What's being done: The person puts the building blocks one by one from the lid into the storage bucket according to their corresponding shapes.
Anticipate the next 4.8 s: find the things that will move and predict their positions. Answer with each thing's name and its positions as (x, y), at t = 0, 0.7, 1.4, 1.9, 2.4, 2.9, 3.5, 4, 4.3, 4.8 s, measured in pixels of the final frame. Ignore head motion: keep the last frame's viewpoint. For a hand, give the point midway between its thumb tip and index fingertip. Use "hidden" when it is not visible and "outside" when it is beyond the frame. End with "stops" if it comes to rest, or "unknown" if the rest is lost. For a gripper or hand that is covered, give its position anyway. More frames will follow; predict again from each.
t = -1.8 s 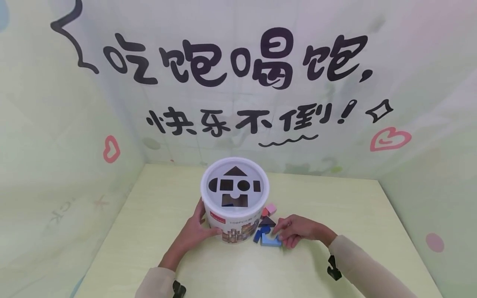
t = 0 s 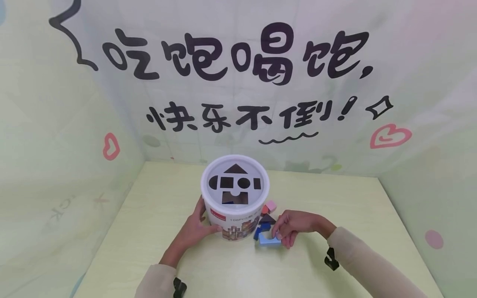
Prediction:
light blue arch block: (269, 240) (260, 243) (258, 237) (260, 228) (260, 222) (255, 211) (244, 199) (236, 194) (232, 195) (232, 195)
right hand: (268, 238) (259, 238) (257, 231) (260, 222) (261, 216) (256, 205) (244, 195) (237, 191) (233, 191) (233, 190)

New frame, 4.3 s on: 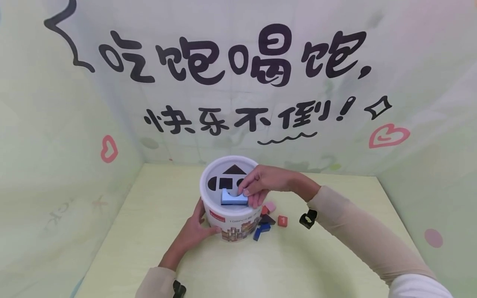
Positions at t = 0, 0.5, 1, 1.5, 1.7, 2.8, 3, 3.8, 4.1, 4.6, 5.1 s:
right hand: (235, 195) (235, 194) (241, 189) (243, 188) (243, 188) (255, 184) (259, 183) (266, 185) (265, 190) (264, 199) (264, 206)

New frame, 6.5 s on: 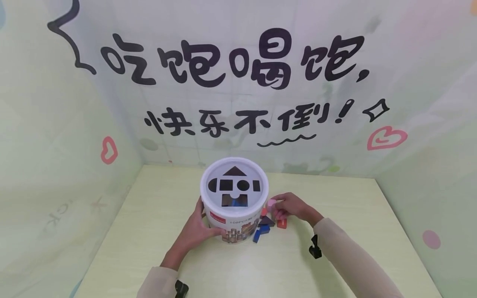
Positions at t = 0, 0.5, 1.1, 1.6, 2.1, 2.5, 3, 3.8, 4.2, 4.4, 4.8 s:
pink cube block: (271, 204) (274, 196) (275, 190) (275, 185) (276, 176) (275, 174) (263, 176) (246, 180) (240, 179) (236, 180) (230, 182)
right hand: (264, 204) (265, 196) (267, 189) (268, 184) (269, 176) (267, 172) (256, 174) (240, 179) (232, 179) (229, 180) (223, 182)

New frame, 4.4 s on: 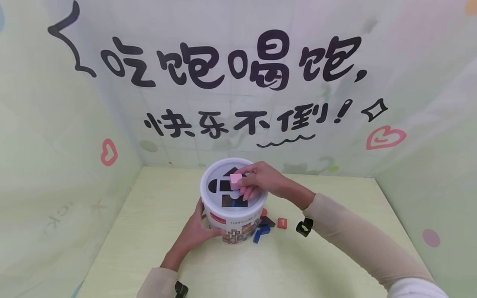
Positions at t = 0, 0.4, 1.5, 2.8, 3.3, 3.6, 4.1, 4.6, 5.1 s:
right hand: (229, 180) (223, 183) (235, 176) (263, 177) (263, 197) (262, 208) (261, 218) stops

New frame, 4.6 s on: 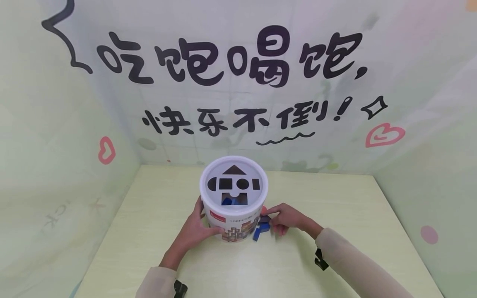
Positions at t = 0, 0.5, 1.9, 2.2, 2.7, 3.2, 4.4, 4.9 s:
dark brown triangle block: (265, 219) (267, 219) (275, 204) (277, 195) (279, 180) (270, 173) (238, 169) hidden
right hand: (260, 219) (261, 220) (268, 206) (269, 198) (271, 183) (263, 175) (234, 169) (233, 169)

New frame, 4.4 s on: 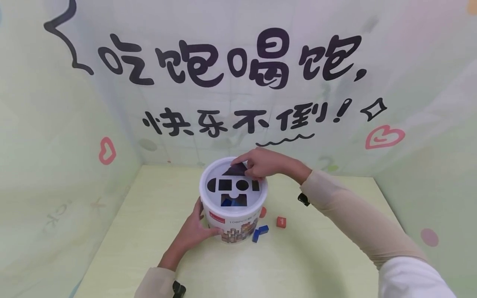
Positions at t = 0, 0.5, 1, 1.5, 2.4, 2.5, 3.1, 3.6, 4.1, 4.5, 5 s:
right hand: (234, 170) (232, 170) (242, 167) (253, 168) (273, 192) (274, 197) (276, 215) (274, 223) stops

